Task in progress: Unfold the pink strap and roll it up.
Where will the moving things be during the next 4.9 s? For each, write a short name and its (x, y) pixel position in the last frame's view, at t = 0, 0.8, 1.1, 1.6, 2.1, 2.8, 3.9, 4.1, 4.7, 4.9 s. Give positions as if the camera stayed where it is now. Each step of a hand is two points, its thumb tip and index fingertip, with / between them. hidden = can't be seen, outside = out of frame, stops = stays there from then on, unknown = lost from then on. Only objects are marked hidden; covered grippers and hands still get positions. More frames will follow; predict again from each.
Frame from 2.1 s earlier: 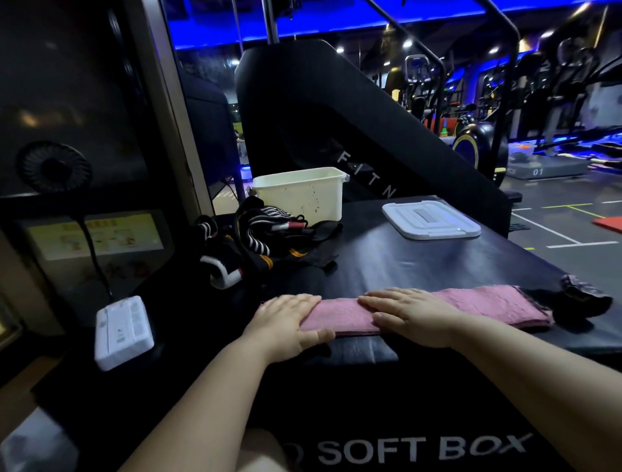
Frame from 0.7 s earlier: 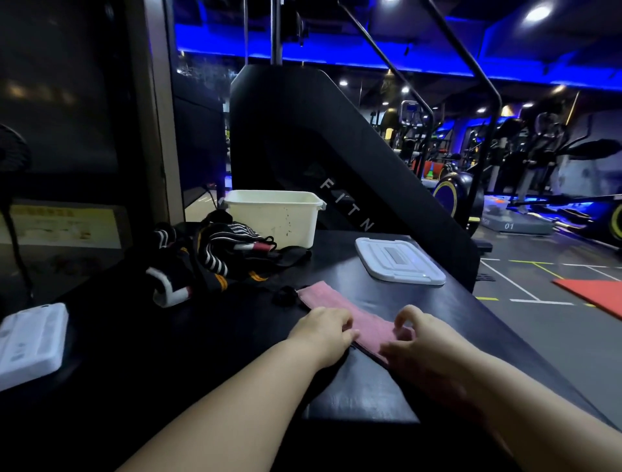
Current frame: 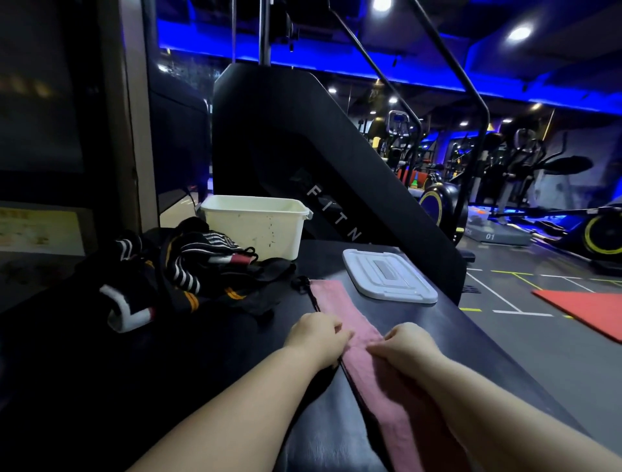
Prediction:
pink wrist wrap strap: (369, 357) (353, 351) (346, 335) (344, 336) (352, 351) (359, 388) stops
left hand: (347, 329)/(331, 342) (334, 323)/(336, 311) (333, 331)/(317, 338) (341, 330)/(329, 338) (346, 388)/(359, 391) outside/(366, 467) (381, 458)/outside outside/(373, 446) (379, 464)/outside (376, 451)/outside
right hand: (366, 344)/(385, 357) (361, 347)/(373, 356) (352, 326)/(364, 338) (350, 347)/(354, 327) (390, 423)/(385, 420) outside/(386, 468) outside/(385, 470) outside outside/(382, 461) outside/(385, 467)

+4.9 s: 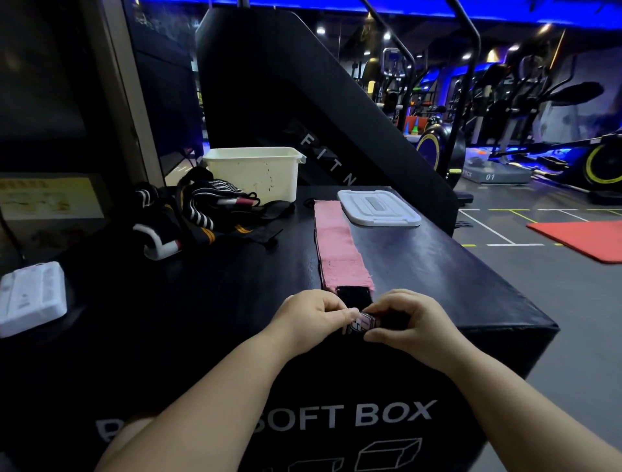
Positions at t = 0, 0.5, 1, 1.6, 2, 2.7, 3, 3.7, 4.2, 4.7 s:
pink wrist wrap strap: (345, 269) (344, 266) (344, 264) stops
left hand: (358, 310)/(349, 325) (354, 327)/(347, 314) (353, 305)/(342, 317) (351, 324)/(352, 292) (355, 310)/(353, 288) (344, 281)/(335, 299) (344, 281)/(332, 298) (347, 298)/(346, 280) (346, 281)/(338, 281) (345, 278)/(339, 272)
right hand: (364, 337)/(362, 311) (360, 316)/(361, 312) (366, 334)/(362, 306) (363, 312)/(363, 302) (365, 323)/(364, 292) (360, 308)/(356, 286) (356, 302)/(352, 284) (359, 295)/(358, 283) (358, 294)/(357, 280) (359, 284)/(356, 287)

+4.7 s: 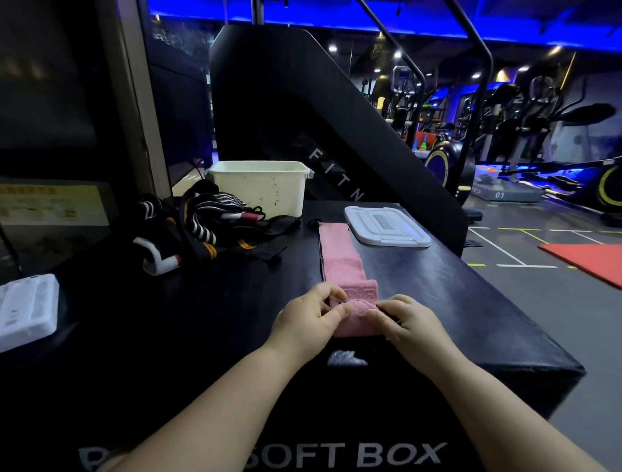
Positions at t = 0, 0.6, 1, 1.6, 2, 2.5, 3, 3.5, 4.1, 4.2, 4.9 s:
left hand: (351, 306)/(345, 298) (358, 334)/(351, 293) (355, 323)/(349, 298) (362, 320)/(355, 296) (353, 330)/(350, 305) (353, 320)/(351, 304) (351, 320)/(351, 309) (352, 322)/(356, 314) (355, 323)/(356, 310) (356, 322)/(357, 306) (358, 321)/(363, 308)
right hand: (366, 312)/(362, 315) (365, 314)/(363, 303) (367, 338)/(359, 300) (365, 321)/(361, 304) (366, 317)/(362, 305) (365, 315)/(374, 313) (367, 298)/(380, 316) (365, 307)/(375, 306) (362, 309)/(375, 304) (361, 311)/(377, 303) (354, 302)/(361, 294)

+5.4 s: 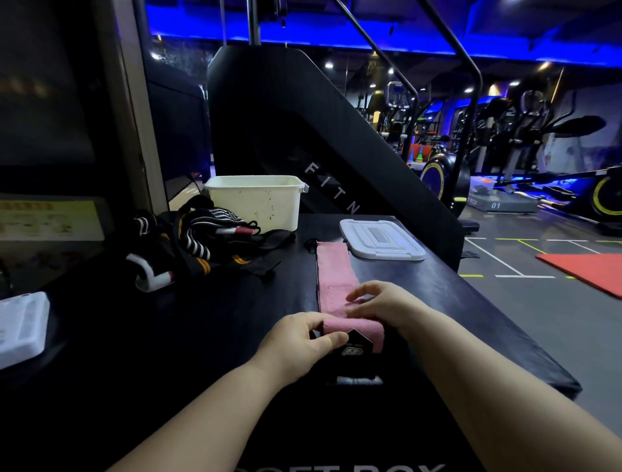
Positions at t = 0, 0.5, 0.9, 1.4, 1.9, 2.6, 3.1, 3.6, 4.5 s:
left hand: (351, 336)/(354, 324) (349, 334)/(350, 329) (348, 331)/(351, 320) (348, 327)/(349, 325) (345, 323)/(344, 322) (341, 307)/(330, 293) (356, 333)/(345, 302) (341, 330)/(339, 299) (343, 326)/(342, 295)
right hand: (342, 315)/(346, 303) (347, 308)/(350, 295) (343, 296)/(346, 289) (343, 298)/(340, 283) (343, 298)/(347, 289) (362, 320)/(352, 303) (359, 318)/(360, 308) (357, 328)/(358, 309) (357, 333)/(355, 305)

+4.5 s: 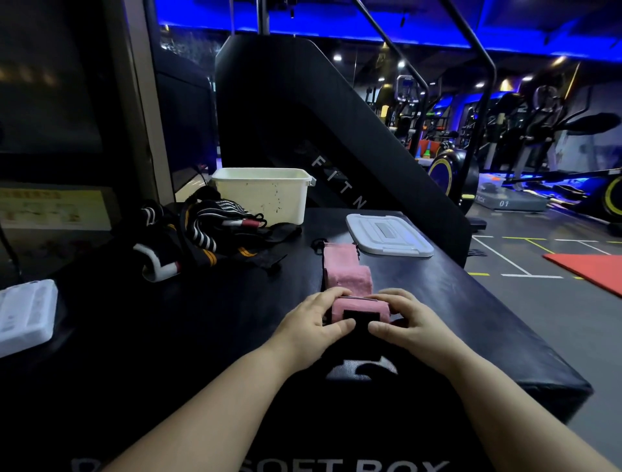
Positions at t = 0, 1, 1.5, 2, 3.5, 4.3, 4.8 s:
pink wrist wrap strap: (356, 297) (356, 302) (358, 308) (359, 308) (357, 301) (364, 305) (367, 303)
left hand: (350, 322)/(350, 290) (359, 324)/(347, 297) (357, 323)/(348, 293) (357, 310)/(354, 304) (356, 293)/(334, 318) (351, 275)/(351, 293) (359, 286)/(360, 280)
right hand: (365, 328)/(363, 301) (371, 326)/(367, 297) (373, 306)/(373, 310) (367, 300)/(368, 293) (362, 317)/(360, 296) (372, 300)/(368, 289) (377, 299)/(367, 288)

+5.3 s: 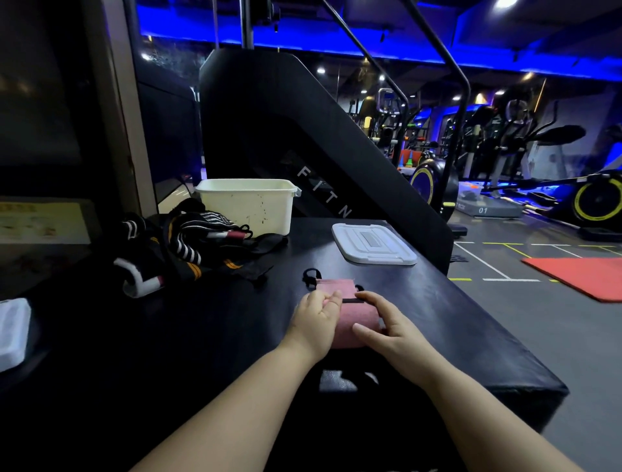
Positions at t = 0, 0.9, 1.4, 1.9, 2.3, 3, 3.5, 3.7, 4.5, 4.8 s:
pink wrist wrap strap: (350, 317) (350, 319) (351, 317) (350, 317) (349, 321) (355, 318) (352, 319) (347, 324) (346, 319) (344, 293)
left hand: (334, 290)/(333, 307) (348, 294)/(343, 293) (350, 298)/(341, 292) (350, 291)/(340, 291) (346, 288)/(337, 300) (341, 297)/(332, 285) (342, 307)/(331, 301) (335, 315)/(323, 298) (333, 317)/(309, 305) (353, 299)/(320, 269)
right hand: (349, 328)/(354, 294) (349, 338)/(351, 295) (352, 335)/(351, 303) (352, 340)/(356, 299) (356, 328)/(358, 292) (363, 305)/(372, 322) (355, 315)/(356, 301) (356, 312)/(350, 302) (355, 327)/(363, 305) (334, 328)/(364, 297)

